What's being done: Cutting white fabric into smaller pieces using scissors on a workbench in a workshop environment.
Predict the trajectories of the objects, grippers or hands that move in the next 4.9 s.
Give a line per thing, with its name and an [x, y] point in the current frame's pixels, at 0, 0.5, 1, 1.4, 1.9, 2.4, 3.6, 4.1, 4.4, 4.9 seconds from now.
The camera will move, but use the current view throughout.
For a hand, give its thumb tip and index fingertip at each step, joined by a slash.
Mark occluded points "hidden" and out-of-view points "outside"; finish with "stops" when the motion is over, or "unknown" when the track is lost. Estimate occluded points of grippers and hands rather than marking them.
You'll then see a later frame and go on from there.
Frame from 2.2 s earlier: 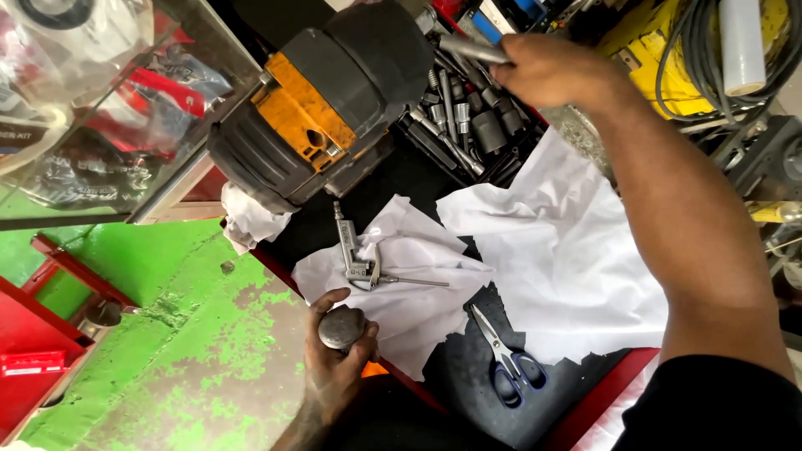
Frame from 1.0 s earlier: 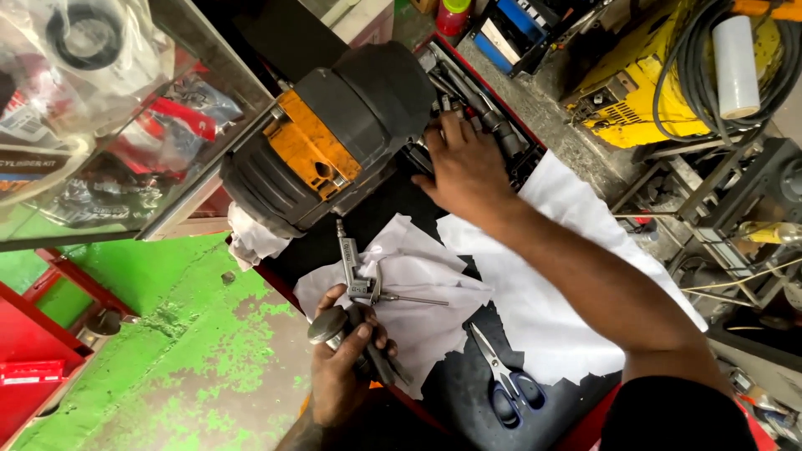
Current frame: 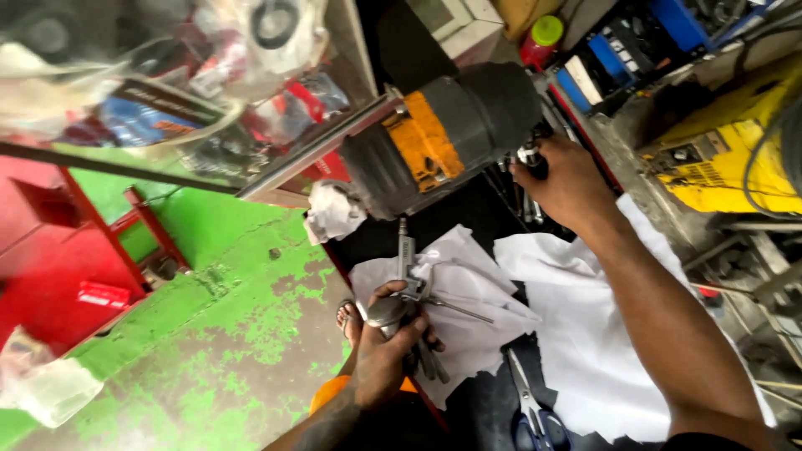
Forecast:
steel hand impact driver: [390, 318] [436, 251] [464, 249] [487, 248] stops
dark metal deep socket: [422, 351] [442, 292] [458, 241] [470, 205] stops
black socket extension bar: [437, 363] [448, 291] [457, 231] [463, 189] stops
metal air blow gun: [409, 267] hidden hidden hidden [400, 263] [356, 226] [363, 231] stops
medium white fabric piece: [466, 307] [458, 320] [451, 332] [445, 341] [499, 428] [502, 304] [687, 449] [587, 314] [596, 325] [611, 341]
large white fabric piece: [595, 338] [595, 338] [595, 338] [595, 338] [595, 338] [595, 338] outside [746, 421] [728, 393] [704, 354]
left hand: [423, 320]/[403, 285] [450, 278]/[445, 241] [507, 185]/[508, 183] [440, 311]/[452, 265] [397, 297]/[392, 290] [362, 240]/[300, 193] [458, 315]/[466, 304] [426, 339]/[431, 323] [351, 352]/[352, 334] [261, 343]/[263, 332]

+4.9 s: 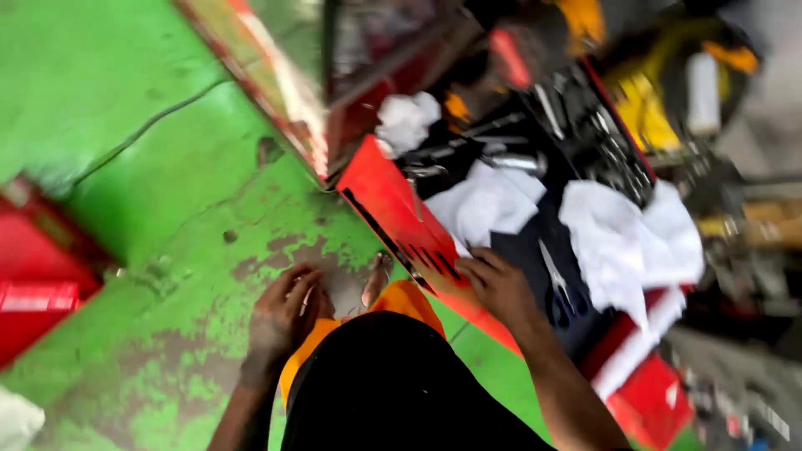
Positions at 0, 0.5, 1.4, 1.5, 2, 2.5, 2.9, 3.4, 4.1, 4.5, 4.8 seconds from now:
small white fabric piece: [486, 204] [516, 266] [799, 436] outside [687, 426] [656, 335] [656, 342] stops
medium white fabric piece: [608, 244] [608, 244] [608, 244] [608, 244] [608, 244] [608, 244] [608, 244] [645, 271] [740, 275] [760, 293] outside
left hand: [319, 288]/[322, 274] [479, 338]/[502, 285] outside outside [709, 400]/[697, 368] [666, 306]/[706, 291] [606, 347]/[597, 338] [679, 263]/[679, 260] outside outside/[785, 266] outside
right hand: [461, 269]/[458, 264] [570, 363]/[556, 351] outside outside/[767, 384] [708, 424]/[701, 420] [682, 326]/[690, 323] [653, 334]/[656, 325] [680, 334]/[701, 314] [801, 300]/outside outside outside

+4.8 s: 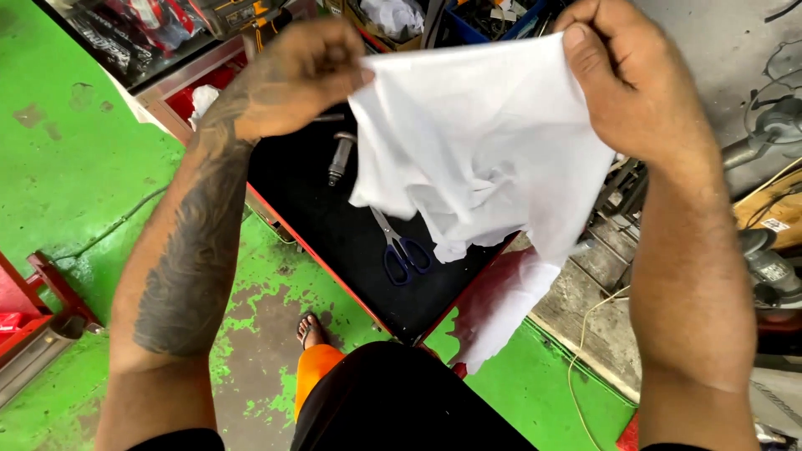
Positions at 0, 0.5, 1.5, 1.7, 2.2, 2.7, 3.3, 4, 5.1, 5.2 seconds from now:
blue-handled scissors: [396, 246] [396, 246] [396, 246] [398, 259] [408, 285] [389, 257] [377, 240] [381, 233] [406, 193] [406, 192]
medium white fabric piece: [476, 132] [424, 102] [380, 194] [384, 201] [387, 191] [373, 188] [354, 204] [378, 211] [446, 186] [451, 189]
left hand: [371, 73]/[359, 76] [299, 77]/[304, 36] [341, 259]/[335, 242] [380, 277]/[378, 250] [336, 221]/[340, 206] [343, 252]/[352, 251] [356, 262]/[360, 271] [338, 209]/[316, 182] [378, 128]/[378, 126] [382, 143]/[382, 148]
right hand: [574, 30]/[568, 50] [617, 72]/[610, 43] [409, 266]/[411, 255] [399, 264]/[413, 249] [436, 315]/[431, 300] [401, 259]/[397, 286] [389, 239]/[396, 270] [400, 237]/[404, 250] [420, 220]/[388, 219] [429, 220]/[387, 216]

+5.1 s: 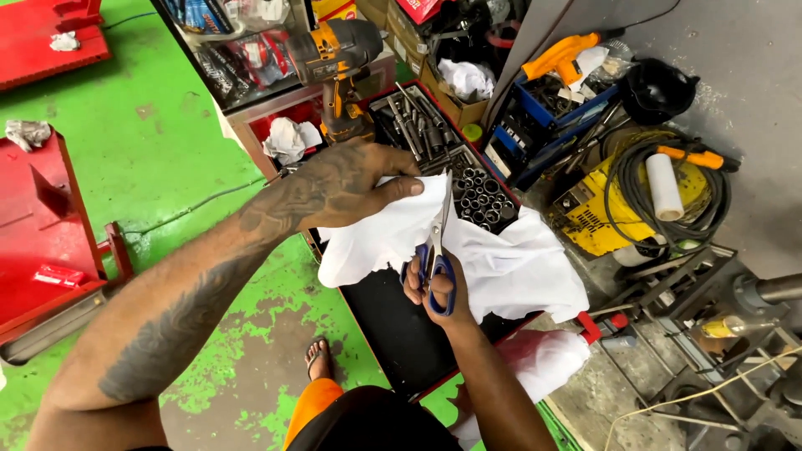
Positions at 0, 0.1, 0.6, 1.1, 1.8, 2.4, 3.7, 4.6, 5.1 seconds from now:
blue-handled scissors: [435, 251] [435, 251] [464, 231] [501, 261] outside outside [639, 413] [713, 403] [729, 428]
medium white fabric piece: [470, 257] [476, 260] [516, 279] [516, 279] [516, 279] [516, 279] [436, 254] [570, 394] [567, 414]
white fabric strip: [373, 238] [373, 243] [386, 244] [452, 281] [718, 450] outside [499, 440] stops
left hand: [418, 190]/[419, 187] [420, 203]/[420, 207] [414, 193]/[417, 182] [473, 235]/[449, 222] [657, 448]/[724, 434] [521, 409]/[546, 390] [411, 252]/[407, 247] [508, 388]/[524, 304] [539, 407]/[540, 360]
right hand: [444, 279]/[414, 270] [452, 281]/[413, 268] [454, 272]/[432, 239] [501, 280]/[487, 238] outside/[627, 408] outside [588, 387]/[604, 388] [630, 350]/[644, 366] [659, 377]/[665, 390]

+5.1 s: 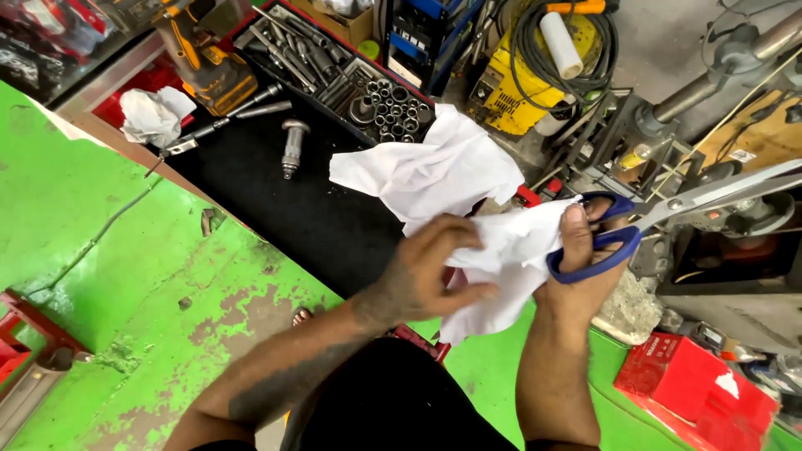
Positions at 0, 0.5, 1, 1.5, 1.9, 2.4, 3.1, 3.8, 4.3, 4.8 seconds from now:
blue-handled scissors: [642, 218] [665, 250] [667, 307] [754, 353] [663, 348] [603, 265] [556, 214] [557, 245] [492, 171] outside
medium white fabric piece: [508, 261] [525, 272] [536, 279] [554, 298] [504, 316] [492, 261] [485, 267] [478, 268] stops
large white fabric piece: [432, 169] [432, 169] [432, 169] [432, 169] [432, 169] [432, 169] [432, 169] [430, 161] [425, 118] [385, 98]
left hand: [489, 270]/[478, 229] [514, 278]/[513, 254] [579, 250]/[606, 201] [468, 287]/[482, 261] [455, 256]/[464, 248] [490, 273]/[508, 249] [477, 321]/[496, 275] [421, 201]/[417, 196] [404, 54]/[404, 42] [283, 80]/outside
right hand: [581, 201]/[588, 211] [596, 244]/[606, 248] [568, 310]/[615, 278] [687, 325]/[721, 346] [618, 322]/[635, 336] [569, 252]/[577, 266] [527, 209]/[534, 214] [520, 239]/[529, 238] [460, 164]/[484, 153] outside

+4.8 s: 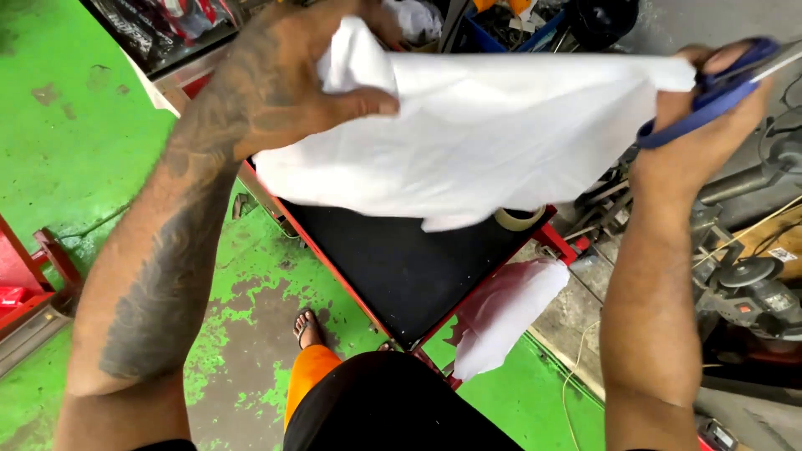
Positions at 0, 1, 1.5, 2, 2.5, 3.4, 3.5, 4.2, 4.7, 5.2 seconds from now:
blue-handled scissors: [733, 80] outside outside [530, 147] [499, 249] [468, 365] [452, 363] [428, 332] [437, 331] [433, 312]
large white fabric piece: [470, 135] [448, 113] [409, 107] [397, 149] [387, 187] [384, 196] [381, 194] [379, 191] [372, 178] [372, 178]
left hand: [390, 103]/[372, 6] [327, 102]/[307, 52] unknown
right hand: [673, 70]/[709, 74] [584, 3]/[617, 2] outside unknown

